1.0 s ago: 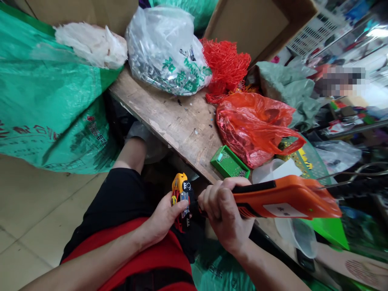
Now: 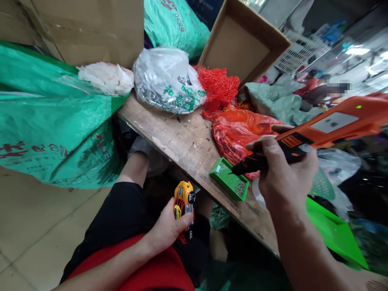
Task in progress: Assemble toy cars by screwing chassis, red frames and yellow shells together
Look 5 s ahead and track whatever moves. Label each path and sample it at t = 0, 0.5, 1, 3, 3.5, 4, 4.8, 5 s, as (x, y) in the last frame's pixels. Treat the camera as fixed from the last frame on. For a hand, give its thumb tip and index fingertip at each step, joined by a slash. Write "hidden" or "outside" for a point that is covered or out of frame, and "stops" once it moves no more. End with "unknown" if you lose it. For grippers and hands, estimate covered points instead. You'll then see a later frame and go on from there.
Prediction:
yellow and black toy car: (184, 210) (179, 200) (173, 192) hidden hidden (165, 185) (171, 192) (172, 193)
orange electric screwdriver: (306, 139) (237, 37) stops
small silver toy car side panel: hidden hidden hidden hidden (199, 75) (170, 183) (176, 193) (178, 194)
left hand: (194, 212)/(188, 208) (192, 208)/(180, 199) (182, 199)/(168, 184) unknown
right hand: (265, 137)/(269, 137) (191, 187)/(196, 167) (182, 186)/(180, 173) (182, 75)/(186, 72) (198, 75)/(197, 78) (180, 198)/(169, 180) (181, 196)/(175, 190) (182, 196)/(178, 192)

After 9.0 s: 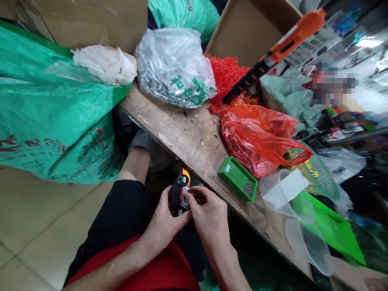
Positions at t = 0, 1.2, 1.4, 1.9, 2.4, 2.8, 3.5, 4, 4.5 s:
yellow and black toy car: (179, 193) (177, 193) (178, 193) (178, 192) (178, 192) (181, 195) (183, 200) (181, 208) (182, 209)
small silver toy car side panel: (185, 196) (182, 196) (182, 196) (182, 194) (182, 196) (184, 199) (187, 204) (185, 209) (185, 211)
left hand: (192, 207)/(179, 187) (188, 206)/(175, 186) (188, 206)/(175, 186) (188, 205)/(173, 184) (188, 206)/(173, 184) (188, 211)/(173, 184) (186, 207)/(176, 192) (190, 209)/(182, 197) (189, 213)/(187, 201)
right hand: (187, 193)/(186, 191) (188, 188)/(185, 190) (188, 188)/(185, 190) (188, 186)/(185, 187) (185, 188)/(185, 189) (185, 192)/(187, 183) (186, 201)/(185, 182) (185, 205)/(181, 185) (183, 209)/(181, 185)

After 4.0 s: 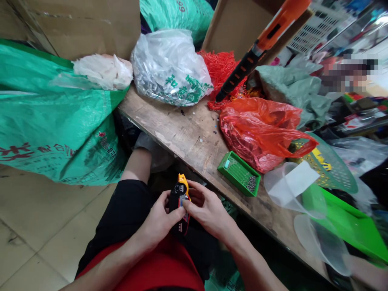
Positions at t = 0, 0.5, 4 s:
yellow and black toy car: (180, 204) (180, 205) (191, 208)
orange electric screwdriver: (261, 47) (261, 47) (334, 123)
small silver toy car side panel: (184, 205) (183, 207) (192, 210)
left hand: (188, 205)/(181, 194) (187, 208)/(187, 198) (198, 204)/(193, 205)
right hand: (183, 201)/(179, 182) (181, 205)/(179, 182) (274, 124)/(272, 132)

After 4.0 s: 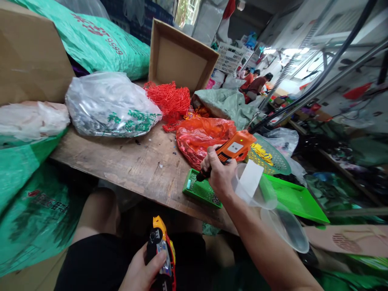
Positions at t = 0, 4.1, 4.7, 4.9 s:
yellow and black toy car: (162, 254) (161, 259) (174, 251) (173, 251)
orange electric screwdriver: (226, 156) (232, 159) (225, 279) (214, 268)
small silver toy car side panel: (164, 256) (163, 261) (178, 252) (178, 251)
left hand: (167, 247)/(166, 247) (164, 250)/(166, 249) (179, 245)/(175, 246) (178, 246)/(174, 246)
right hand: (209, 146)/(212, 151) (214, 148)/(218, 152) (200, 230)/(205, 234) (189, 231)/(194, 233)

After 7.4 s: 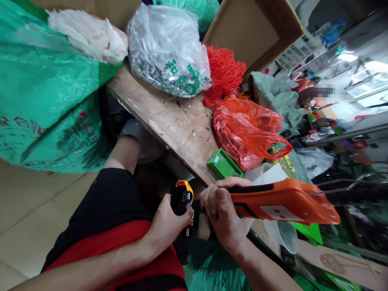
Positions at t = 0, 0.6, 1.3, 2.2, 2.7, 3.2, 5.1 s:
yellow and black toy car: (183, 208) (183, 210) (181, 199) (179, 199) (178, 198) (178, 199) hidden
orange electric screwdriver: (264, 203) (262, 203) (323, 178) (277, 143) (275, 142) (273, 141) (274, 202)
small silver toy car side panel: (189, 212) (189, 214) (187, 202) (182, 200) (181, 199) (181, 199) hidden
left hand: (191, 209)/(180, 204) (192, 212)/(180, 205) (188, 199)/(179, 198) (186, 192)/(178, 195) stops
right hand: (217, 189)/(223, 187) (214, 191)/(219, 184) (270, 156)/(269, 162) (263, 129)/(262, 136) (263, 128)/(260, 135) (261, 127)/(257, 135) (227, 186)/(231, 189)

